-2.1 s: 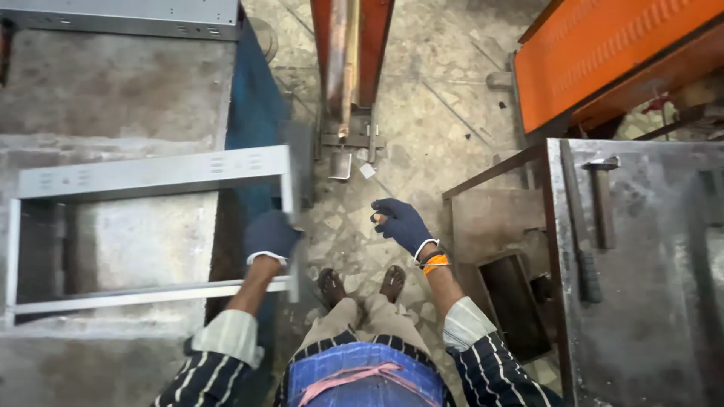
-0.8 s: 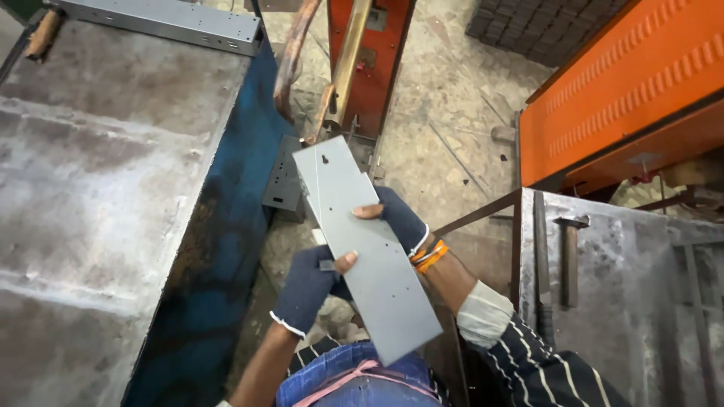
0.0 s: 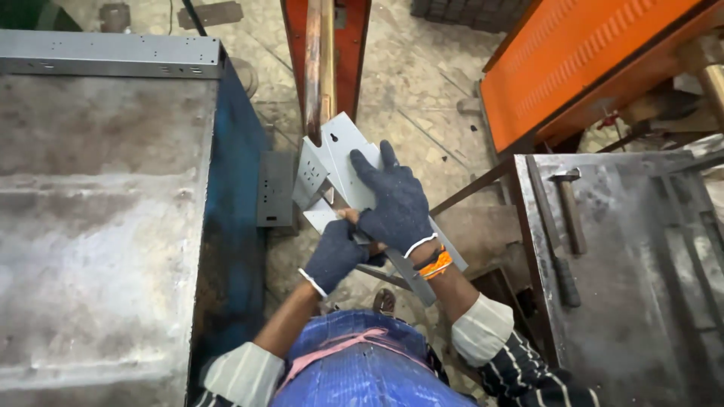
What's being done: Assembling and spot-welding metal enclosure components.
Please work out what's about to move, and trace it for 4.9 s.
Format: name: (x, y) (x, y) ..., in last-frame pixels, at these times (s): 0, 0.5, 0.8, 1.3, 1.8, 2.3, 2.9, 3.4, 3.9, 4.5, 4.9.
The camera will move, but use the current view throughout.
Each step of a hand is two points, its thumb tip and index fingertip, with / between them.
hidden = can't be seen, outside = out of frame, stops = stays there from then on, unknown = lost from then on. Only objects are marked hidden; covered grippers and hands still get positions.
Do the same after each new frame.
grey sheet-metal enclosure frame: (368, 209) (357, 210) (357, 207) (357, 211) (353, 207) (354, 205) (352, 205) (350, 205) (349, 201) (355, 204) (356, 207)
small flat metal strip: (311, 205) (265, 171) (281, 158) (289, 150) (297, 142) (305, 133) (303, 134) (302, 131) (297, 136) (299, 135) hidden
left hand: (381, 248)/(371, 235) (274, 175)/(270, 144) (285, 155)/(266, 131) (297, 145)/(301, 132) (323, 146)/(313, 127) (325, 146)/(319, 130) (324, 147)/(306, 113) (321, 145)/(311, 109) (305, 138)/(316, 121) stops
right hand: (342, 217)/(356, 154) (349, 214)/(354, 149) (345, 210)/(354, 148) (346, 211)/(351, 149) (343, 207)/(350, 144) (336, 203)/(352, 141) stops

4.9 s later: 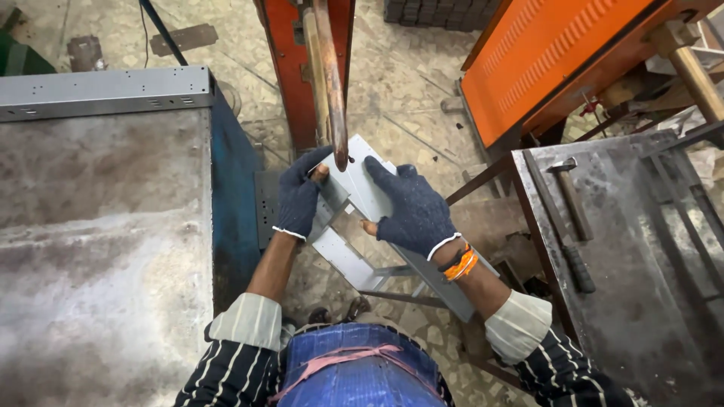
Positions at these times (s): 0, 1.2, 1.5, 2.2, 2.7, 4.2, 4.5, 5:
left hand: (327, 164)/(331, 152) (320, 162)/(315, 149) (322, 165)/(321, 154) (326, 170)/(330, 151) (327, 170)/(329, 156) (325, 171)/(328, 158) (333, 185)/(323, 158) (356, 200)/(324, 161)

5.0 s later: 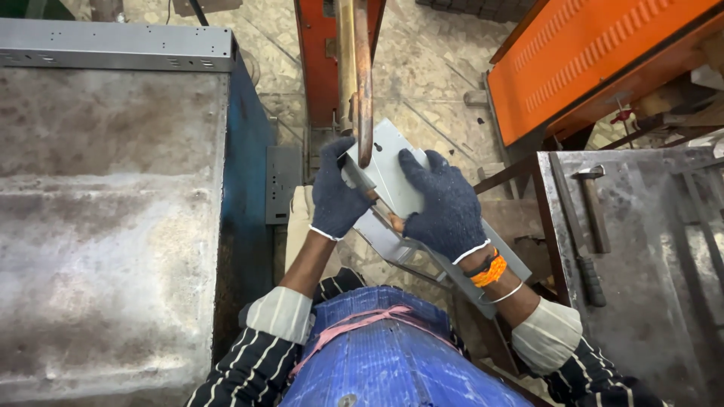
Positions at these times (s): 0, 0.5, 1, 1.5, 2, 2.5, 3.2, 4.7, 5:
grey sheet-metal enclosure frame: (409, 217) (412, 216) (411, 216) (411, 215) (412, 221) (404, 212) (418, 201) (415, 211) (415, 210)
left hand: (377, 186)/(350, 142) (381, 182)/(350, 144) (389, 176)/(353, 141) (374, 177)/(352, 143) (379, 178)/(349, 147) (371, 167)/(344, 134) (383, 186)/(348, 144) (374, 188)/(349, 151) (378, 192)/(347, 149)
right hand: (395, 221)/(404, 153) (393, 218)/(404, 152) (392, 215)/(404, 150) (387, 214)/(404, 149) (387, 222)/(403, 157) (378, 210)/(397, 143) (400, 209)/(404, 143) (389, 211)/(399, 154) (397, 216)/(402, 154)

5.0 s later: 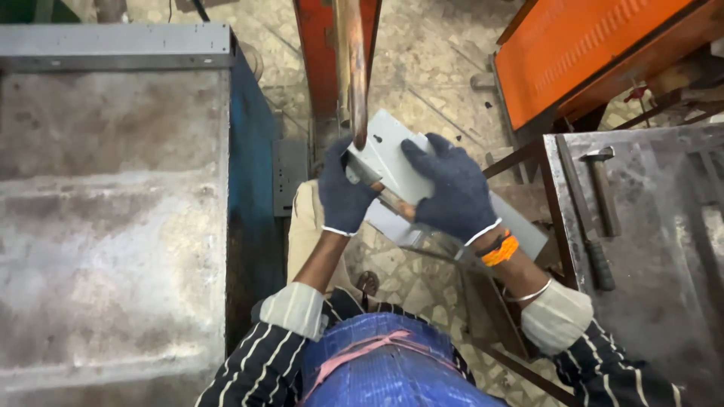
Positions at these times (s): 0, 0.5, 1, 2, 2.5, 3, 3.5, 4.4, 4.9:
grey sheet-metal enclosure frame: (421, 201) (443, 187) (427, 210) (450, 277) (508, 285) (511, 240) (512, 220) (499, 213) (499, 213)
small flat metal strip: hidden hidden hidden hidden (427, 186) (474, 168) (492, 163) (493, 147) (496, 151)
hammer with wooden handle: (604, 190) (604, 190) (604, 190) (604, 190) (604, 190) (604, 190) (590, 182) (662, 212) (656, 205)
left hand: (384, 183)/(351, 140) (394, 185)/(350, 155) (391, 184)/(356, 147) (384, 210)/(394, 190) (414, 196)/(423, 202) (470, 184)/(465, 191) (491, 178)/(483, 181) (489, 163)/(481, 169) (490, 166)/(484, 170)
right hand: (402, 207)/(406, 144) (423, 201)/(407, 142) (408, 216)/(412, 153) (419, 270)/(467, 201) (502, 305)/(591, 235) (627, 226)/(618, 191) (584, 197)/(595, 190) (659, 227)/(658, 208) (660, 220)/(668, 202)

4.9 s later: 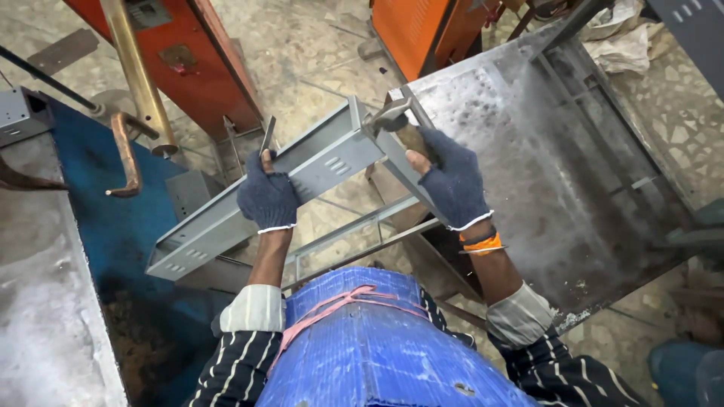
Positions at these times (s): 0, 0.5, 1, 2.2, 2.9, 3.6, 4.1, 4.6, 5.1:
grey sheet-metal enclosure frame: (303, 194) (306, 192) (307, 216) (265, 241) (229, 261) (216, 263) (138, 340) (76, 297) (77, 259)
small flat metal strip: (268, 135) (265, 136) (274, 155) hidden (252, 192) (49, 272) (107, 257) (46, 214) (19, 173)
hammer with wooden handle: (411, 138) (428, 152) (462, 123) (445, 132) stops
left hand: (265, 152)/(269, 157) (262, 153)/(269, 159) (270, 174)/(276, 176) (256, 226)/(248, 209) (262, 224)/(246, 212) (27, 297)/(60, 298) (84, 272)/(114, 287) (21, 231)/(55, 238) (6, 186)/(32, 208)
right hand: (408, 153)/(418, 131) (425, 166)/(430, 148) (455, 135)/(459, 136) (321, 226)/(318, 210) (273, 250)/(269, 234) (280, 244)/(283, 228) (212, 273)/(211, 256) (96, 279)/(115, 186) (115, 214)/(103, 147)

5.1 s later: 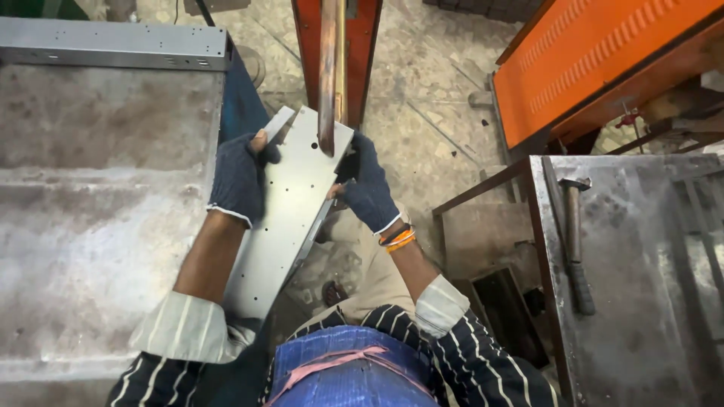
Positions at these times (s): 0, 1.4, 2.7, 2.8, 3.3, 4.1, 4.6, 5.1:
grey sheet-metal enclosure frame: (285, 213) (296, 215) (296, 219) (293, 222) (294, 228) (292, 228) (292, 226) (288, 223)
small flat metal strip: (277, 123) (367, 138) (365, 131) (362, 137) (361, 144) (359, 144) (357, 142) hidden
left hand: (264, 130)/(270, 155) (302, 168)/(290, 130) (306, 158)/(301, 131) (303, 160)/(299, 133) (302, 169)/(297, 136) stops
right hand: (326, 186)/(351, 130) (379, 152)/(373, 136) (357, 133)/(348, 123) (355, 138)/(348, 127) (354, 144)/(348, 133) (351, 145)/(346, 135) (354, 141)/(348, 134) (330, 174)/(349, 132)

